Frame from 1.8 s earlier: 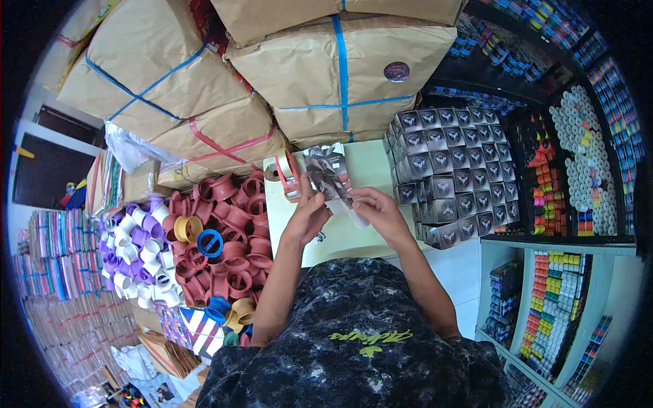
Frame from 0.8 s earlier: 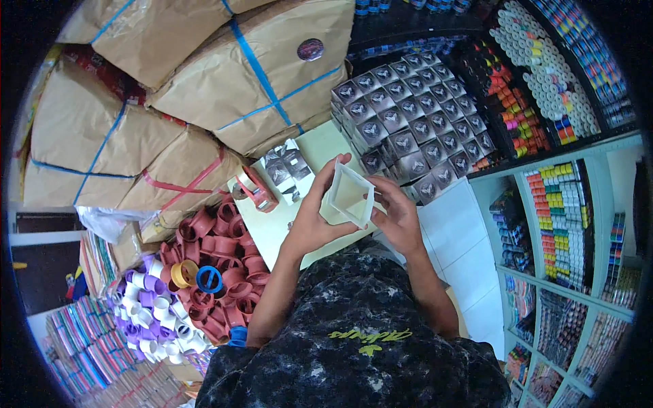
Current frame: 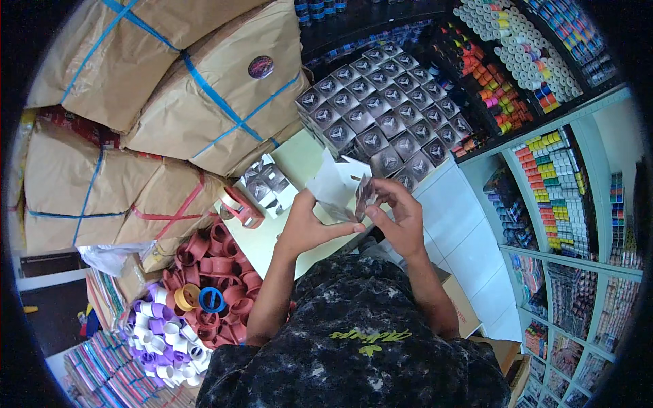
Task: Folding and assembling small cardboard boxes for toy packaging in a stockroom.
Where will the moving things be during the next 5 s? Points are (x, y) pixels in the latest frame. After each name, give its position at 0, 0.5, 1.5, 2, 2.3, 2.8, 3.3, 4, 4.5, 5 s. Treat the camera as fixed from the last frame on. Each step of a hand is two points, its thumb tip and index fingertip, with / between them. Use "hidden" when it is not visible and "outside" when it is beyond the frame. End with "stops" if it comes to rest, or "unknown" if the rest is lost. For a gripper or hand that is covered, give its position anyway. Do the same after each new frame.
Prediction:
small grey printed cardboard box: (342, 189) (365, 170) (390, 173) (383, 175) (388, 173) (402, 176) (411, 183) (406, 177) (410, 177) (406, 173)
left hand: (361, 228)/(346, 175) (377, 189)/(350, 145) (391, 166)/(400, 163) (389, 167)/(387, 154) (398, 174)/(390, 154) (395, 179)/(380, 151) (410, 184)/(392, 147) (401, 173)/(386, 150) (416, 187)/(394, 146) (414, 187)/(385, 150)
right hand: (368, 210)/(371, 183) (395, 203)/(399, 167) (419, 196)/(420, 176) (414, 187)/(423, 177) (413, 188)/(420, 177) (422, 190)/(429, 185) (415, 203)/(422, 193) (435, 200)/(420, 186) (430, 203)/(418, 190) (429, 194)/(420, 195)

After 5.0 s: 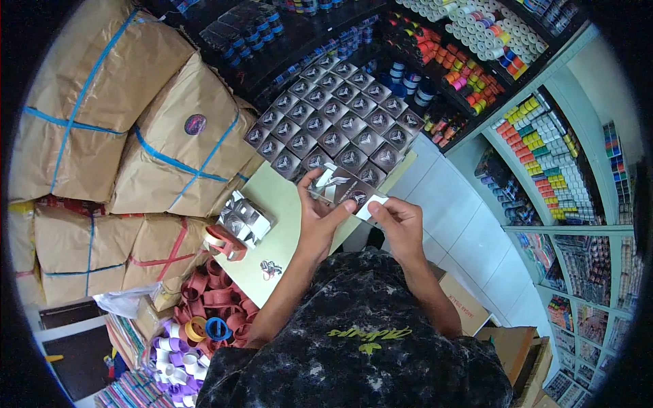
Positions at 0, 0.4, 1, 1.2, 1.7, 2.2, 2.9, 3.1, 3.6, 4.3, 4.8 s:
small grey printed cardboard box: (344, 191) (335, 186) (346, 193) (348, 191) (348, 200) (346, 189) (349, 195) (356, 197) (358, 195) (356, 190) (352, 187)
left hand: (352, 204)/(322, 172) (318, 184)/(311, 176) (333, 216)/(321, 201) (341, 216)/(327, 196) (339, 215)/(333, 198) (341, 209)/(337, 197) (333, 213)/(336, 202) (342, 225)/(345, 208) (350, 215)/(348, 203) (333, 202)/(344, 195) (331, 204)/(339, 192)
right hand: (372, 207)/(366, 209) (357, 222)/(356, 200) (373, 212)/(373, 200) (377, 207)/(382, 198) (376, 207)/(380, 196) (376, 207)/(379, 194) (359, 232)/(364, 213) (361, 224)/(372, 216) (376, 218)/(375, 208) (383, 212)/(390, 198) (382, 216)/(390, 206)

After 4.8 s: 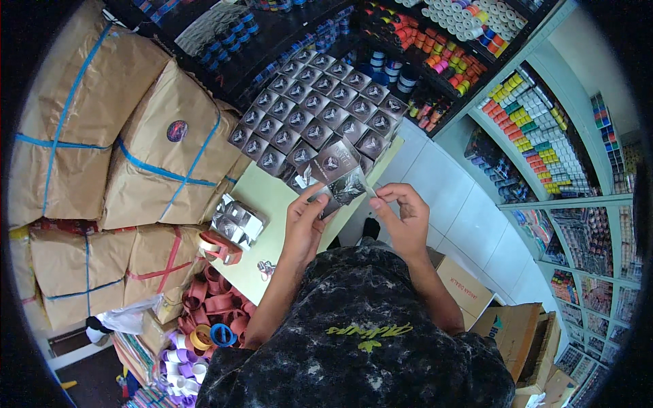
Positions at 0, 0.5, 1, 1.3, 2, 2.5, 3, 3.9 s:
small grey printed cardboard box: (339, 177) (343, 176) (353, 181) (352, 182) (350, 179) (347, 184) (345, 187) (344, 206)
left hand: (319, 197)/(326, 184) (325, 204)/(328, 187) (336, 213)/(338, 195) (341, 213)/(343, 197) (341, 208)/(342, 192) (330, 202)/(334, 193) (319, 194)/(333, 186) (317, 192)/(318, 176)
right hand: (372, 203)/(379, 192) (397, 190)/(403, 184) (400, 189)/(415, 171) (400, 191)/(412, 173) (395, 198)/(400, 192) (388, 207)/(395, 188) (403, 218)/(400, 188) (372, 212)/(370, 203)

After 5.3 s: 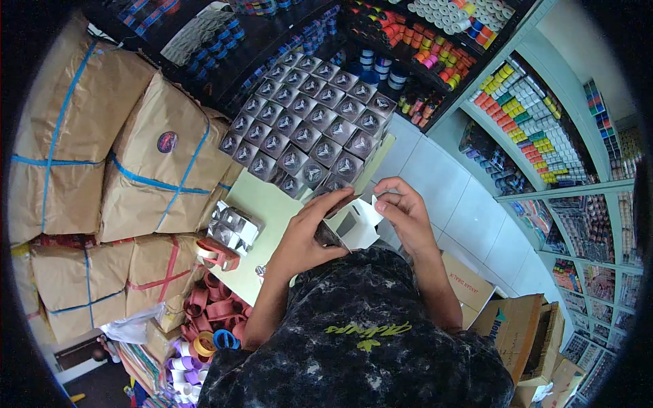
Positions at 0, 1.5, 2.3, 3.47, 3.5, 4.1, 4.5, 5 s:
small grey printed cardboard box: (348, 223) (354, 214) (380, 191) (375, 173) (372, 175) (328, 187) (328, 194) (339, 204)
left hand: (349, 250)/(349, 191) (359, 245)/(356, 184) (372, 215)/(381, 164) (371, 212)/(339, 167) (371, 214)/(342, 172) (336, 202)/(330, 185) (319, 200)/(326, 189) (326, 209)/(342, 200)
right hand: (377, 205)/(373, 192) (375, 204)/(377, 199) (381, 221)/(376, 206) (394, 177)/(392, 183) (391, 179)/(389, 185) (372, 196)/(360, 188) (379, 204)/(382, 179) (383, 194)/(378, 183)

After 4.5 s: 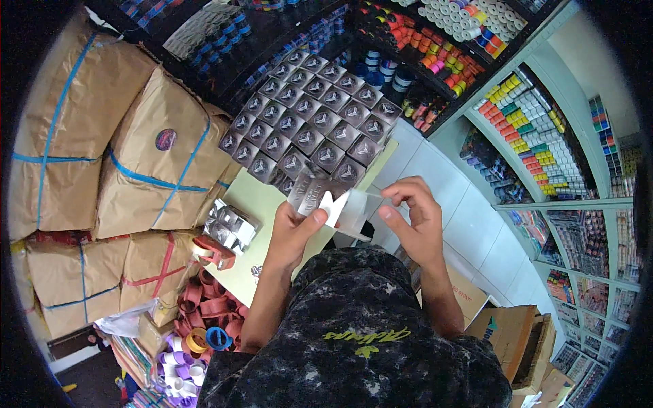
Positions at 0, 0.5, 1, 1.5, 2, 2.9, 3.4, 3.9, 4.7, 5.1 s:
small grey printed cardboard box: (329, 203) (339, 214) (342, 212) (342, 209) (345, 209) (334, 192) (338, 196) (345, 198) (339, 197) (335, 200)
left hand: (320, 210)/(327, 197) (327, 220)/(342, 209) (329, 216)/(343, 206) (337, 219)/(341, 199) (340, 225)/(345, 203) (350, 217)/(340, 192) (349, 221)/(347, 192) (355, 227)/(351, 201) (342, 229)/(339, 194) (337, 218)/(334, 194)
right hand: (380, 215)/(385, 190) (385, 206)/(380, 193) (387, 198)/(390, 191) (373, 212)/(376, 191) (377, 210)/(375, 196) (372, 224)/(363, 207) (362, 230)/(360, 214) (363, 222)/(367, 218) (357, 240)/(363, 208) (378, 218)/(364, 207)

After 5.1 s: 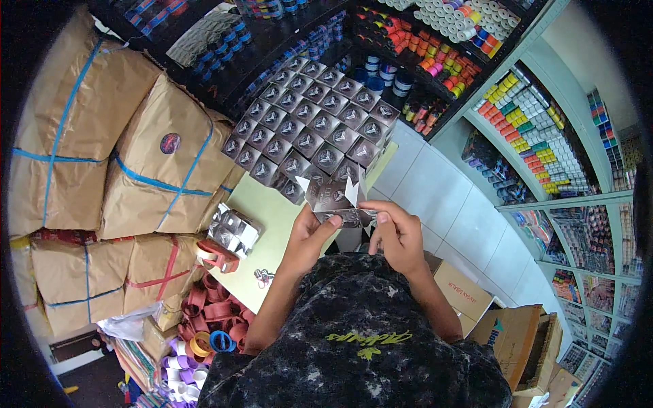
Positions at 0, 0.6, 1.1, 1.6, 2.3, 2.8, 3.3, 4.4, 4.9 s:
small grey printed cardboard box: (335, 200) (325, 210) (321, 216) (307, 216) (311, 215) (318, 222) (327, 221) (330, 220) (333, 223)
left hand: (337, 217)/(334, 194) (308, 221)/(316, 202) (302, 231)/(321, 205) (294, 237)/(309, 202) (301, 235)/(313, 208) (331, 250)/(324, 209) (341, 248)/(326, 202) (344, 245)/(330, 201) (344, 247)/(333, 202)
right hand: (377, 216)/(363, 206) (367, 215)/(370, 191) (356, 222)/(359, 193) (348, 236)/(336, 207) (356, 236)/(337, 206) (355, 221)/(373, 191) (366, 226)/(385, 197) (366, 240)/(369, 217) (371, 242)/(371, 219)

